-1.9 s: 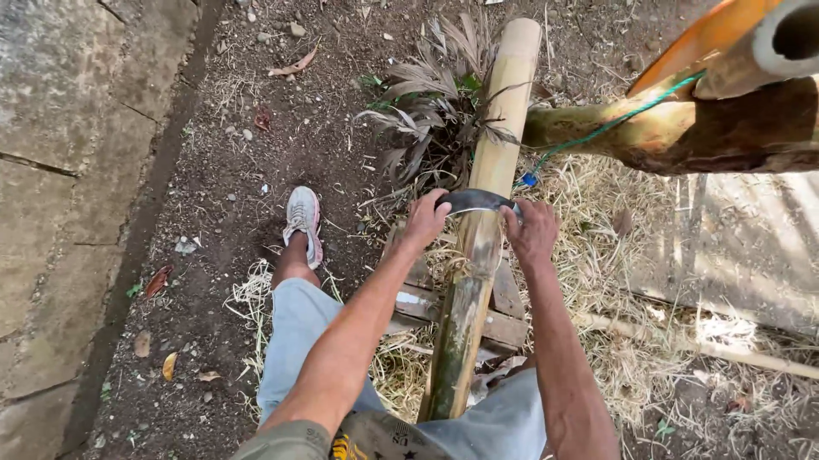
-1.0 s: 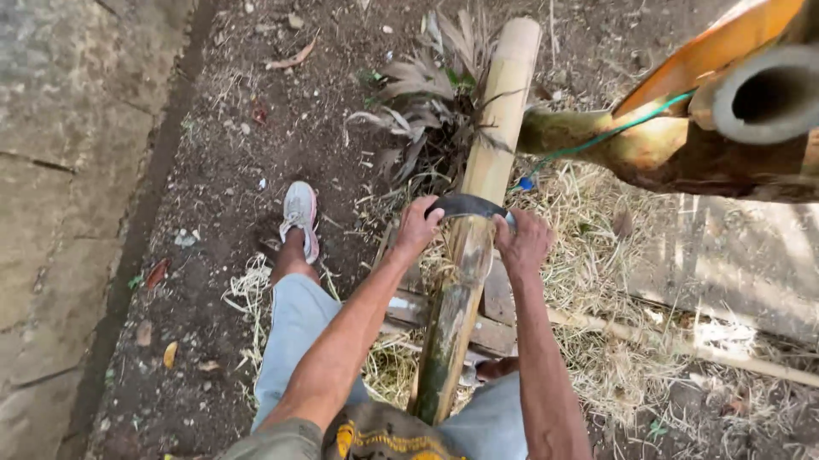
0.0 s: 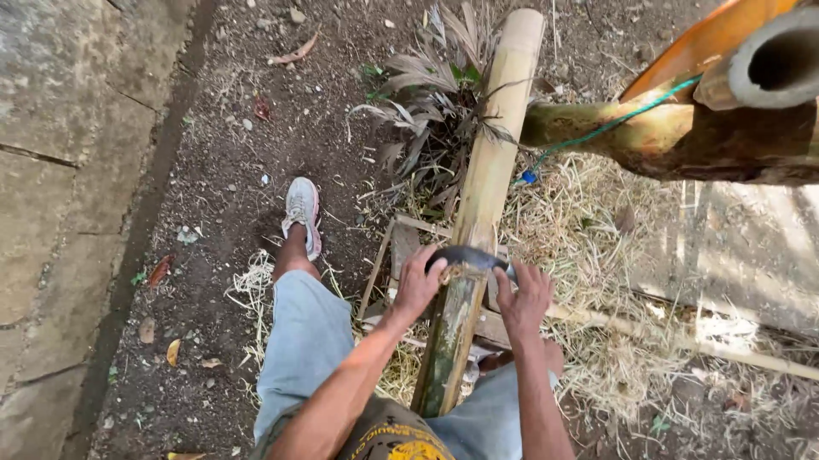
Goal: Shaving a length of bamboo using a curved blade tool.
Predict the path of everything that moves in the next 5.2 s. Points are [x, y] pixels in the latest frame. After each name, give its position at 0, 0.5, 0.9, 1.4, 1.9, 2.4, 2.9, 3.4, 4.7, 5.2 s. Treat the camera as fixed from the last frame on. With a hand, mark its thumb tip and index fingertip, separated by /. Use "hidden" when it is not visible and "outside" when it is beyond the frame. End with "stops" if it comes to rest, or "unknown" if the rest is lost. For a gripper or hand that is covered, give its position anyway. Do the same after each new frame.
curved metal blade: [470, 257] [490, 188] [475, 247] [481, 200] [477, 224] [475, 214] [478, 196] [464, 250] [483, 211] [475, 235]
left hand: [442, 257]/[446, 252] [455, 196]/[455, 190] [439, 256]/[440, 240] [449, 209]/[452, 203] [444, 240]/[443, 238] [441, 219]/[442, 222] [441, 208]/[441, 213] [432, 255]/[430, 249] [446, 219]/[444, 225] [438, 237]/[440, 236]
right hand: [497, 261]/[513, 258] [518, 209]/[531, 210] [507, 272]/[521, 266] [516, 220]/[529, 223] [508, 242]/[521, 237] [509, 234]/[519, 235] [506, 212]/[520, 208] [494, 267]/[510, 260] [507, 226]/[521, 223] [501, 250]/[514, 246]

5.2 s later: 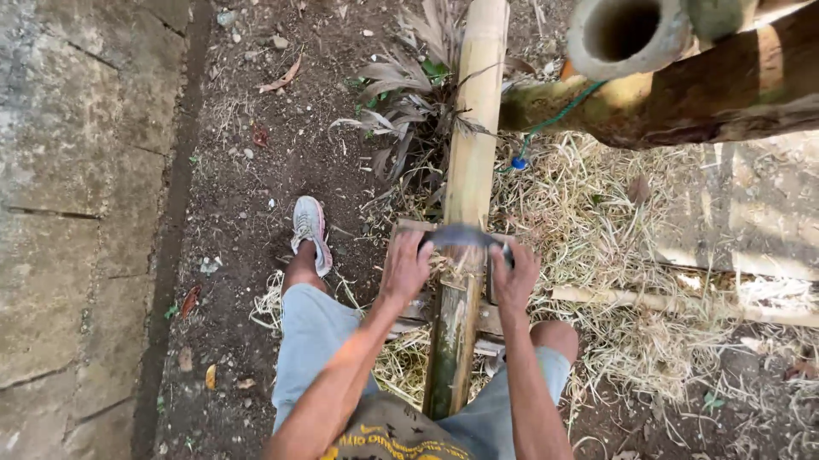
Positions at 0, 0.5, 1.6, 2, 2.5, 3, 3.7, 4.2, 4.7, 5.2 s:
curved metal blade: [463, 236] [470, 206] [476, 188] [468, 249] [469, 212] [470, 260] [466, 258] [454, 232] [451, 219] [463, 184]
left hand: [426, 244]/[427, 242] [436, 218]/[433, 219] [443, 200]/[437, 198] [435, 265]/[431, 258] [435, 227]/[432, 228] [437, 268]/[431, 266] [436, 273]/[430, 259] [476, 378]/[451, 349] [464, 375]/[465, 348] [435, 192]/[426, 171]
right hand: [492, 248]/[506, 243] [498, 218]/[507, 218] [500, 203]/[509, 198] [493, 269]/[503, 260] [494, 224]/[501, 223] [493, 272]/[503, 264] [494, 268]/[507, 260] [487, 253]/[498, 247] [487, 235]/[497, 231] [492, 194]/[504, 187]

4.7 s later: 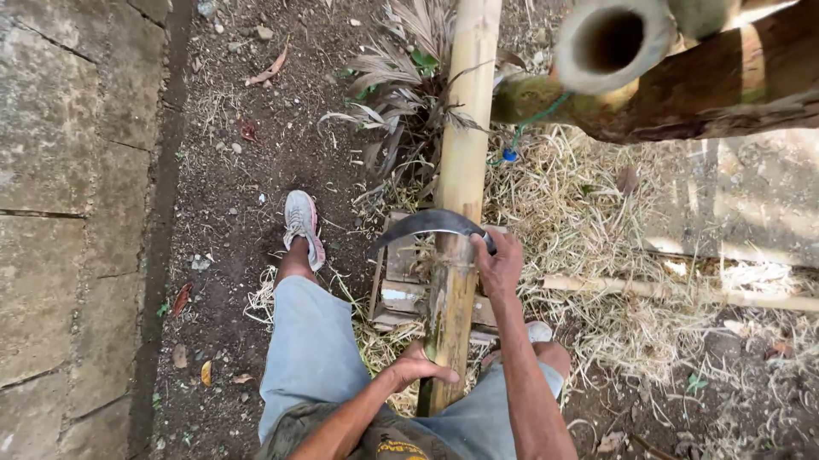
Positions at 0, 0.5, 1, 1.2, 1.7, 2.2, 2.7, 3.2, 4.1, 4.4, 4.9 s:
curved metal blade: [438, 221] [449, 186] [450, 211] [448, 241] [454, 186] [451, 239] [454, 191] [452, 231] [460, 195] [460, 249] [461, 186]
left hand: [453, 377]/[455, 349] [421, 195]/[411, 174] [426, 221]/[423, 217] [425, 249]/[427, 248] [427, 203]/[420, 199] [424, 249]/[421, 247] [428, 204]/[422, 203] [424, 236]/[422, 232] [435, 204]/[432, 198] [432, 258]/[425, 254] [435, 197]/[429, 192]
right hand: [474, 237]/[484, 232] [479, 195]/[490, 187] [475, 218]/[489, 217] [475, 253]/[489, 249] [480, 193]/[495, 186] [479, 251]/[494, 244] [483, 198]/[498, 190] [482, 238]/[491, 236] [488, 206]/[499, 202] [484, 265]/[495, 258] [486, 196]/[495, 193]

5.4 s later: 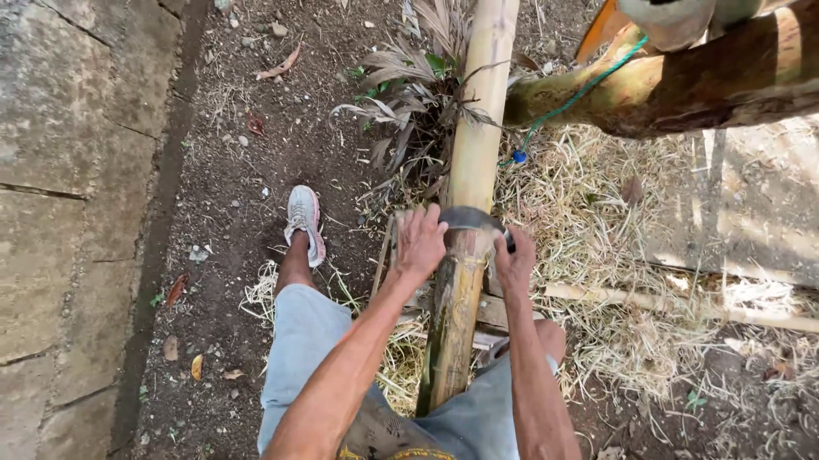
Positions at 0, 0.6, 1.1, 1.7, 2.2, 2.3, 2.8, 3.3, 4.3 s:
curved metal blade: [470, 217] [474, 215] [476, 197] [465, 238] [454, 201] [451, 206] [452, 218] [447, 186] [457, 210]
thick, partly shaved bamboo pole: [471, 199] [471, 199] [471, 199] [471, 199] [470, 194] [469, 189] [476, 181] [476, 178] [467, 196]
left hand: [443, 224]/[439, 220] [447, 226]/[441, 219] [450, 205]/[446, 196] [440, 259]/[437, 235] [484, 328]/[428, 299] [480, 327]/[432, 308] [483, 337]/[430, 315] [473, 320]/[457, 313] [432, 218]/[429, 204]
right hand: [495, 230]/[503, 225] [496, 227]/[505, 218] [499, 212]/[502, 208] [487, 254]/[497, 245] [496, 229]/[500, 229] [495, 228]/[501, 226] [491, 234]/[497, 230] [486, 203]/[496, 203] [486, 219]/[501, 216]

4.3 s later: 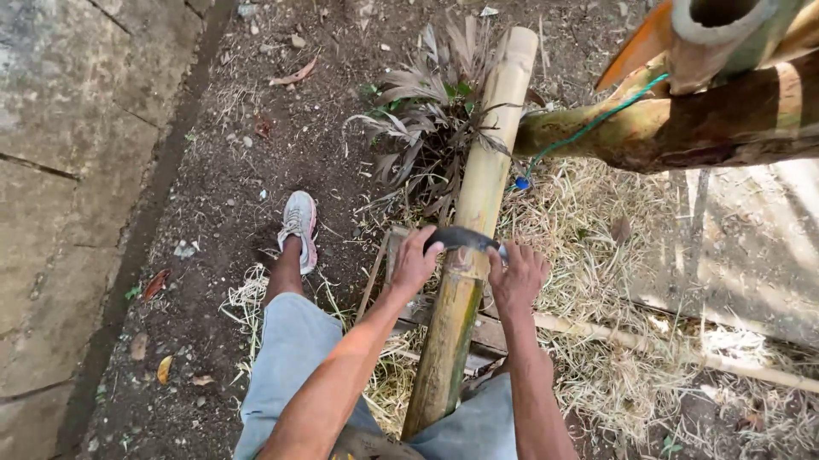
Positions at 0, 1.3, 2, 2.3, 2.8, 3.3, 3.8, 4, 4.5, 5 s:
curved metal blade: [462, 238] [469, 247] [473, 220] [467, 258] [478, 201] [481, 179] [475, 215] [464, 254] [476, 197] [469, 228]
left hand: [437, 244]/[435, 229] [444, 258]/[439, 242] [449, 228]/[443, 219] [442, 272]/[435, 262] [452, 209]/[447, 202] [457, 189]/[448, 177] [452, 221]/[446, 210] [441, 259]/[434, 247] [450, 206]/[444, 203] [446, 235]/[438, 225]
right hand: [490, 249]/[505, 247] [496, 255]/[508, 248] [503, 233]/[516, 232] [496, 272]/[508, 267] [503, 211]/[515, 204] [507, 194]/[521, 191] [501, 233]/[516, 226] [490, 268]/[506, 263] [499, 209]/[512, 204] [497, 242]/[509, 239]

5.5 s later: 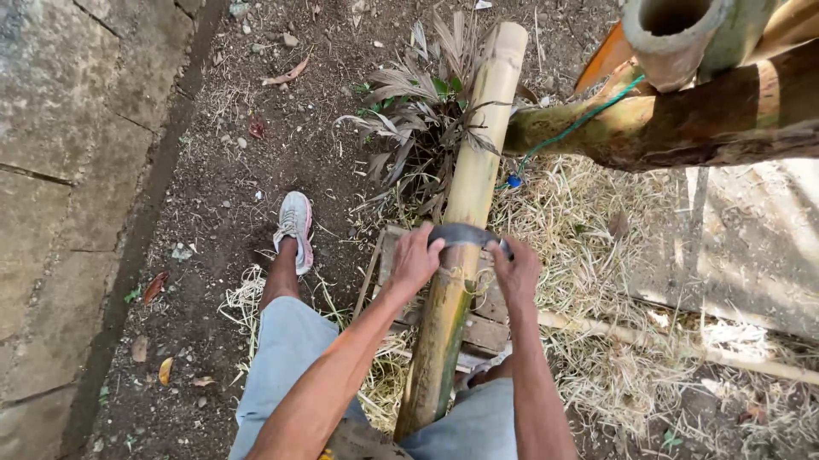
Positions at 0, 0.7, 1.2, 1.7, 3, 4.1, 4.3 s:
curved metal blade: [463, 234] [472, 224] [471, 238] [480, 184] [464, 288] [545, 316] [535, 311]
thick, partly shaved bamboo pole: [465, 230] [465, 230] [465, 230] [465, 230] [465, 230] [475, 252] [471, 246]
left hand: [438, 242]/[433, 239] [449, 228]/[442, 214] [444, 244]/[443, 238] [458, 190]/[450, 181] [441, 291]/[442, 282] [464, 393]/[425, 374] [472, 385]/[429, 364]
right hand: [490, 244]/[503, 240] [499, 241]/[513, 237] [494, 255]/[505, 254] [502, 199]/[516, 195] [492, 309]/[506, 304] [512, 351]/[523, 362] [508, 352]/[514, 363]

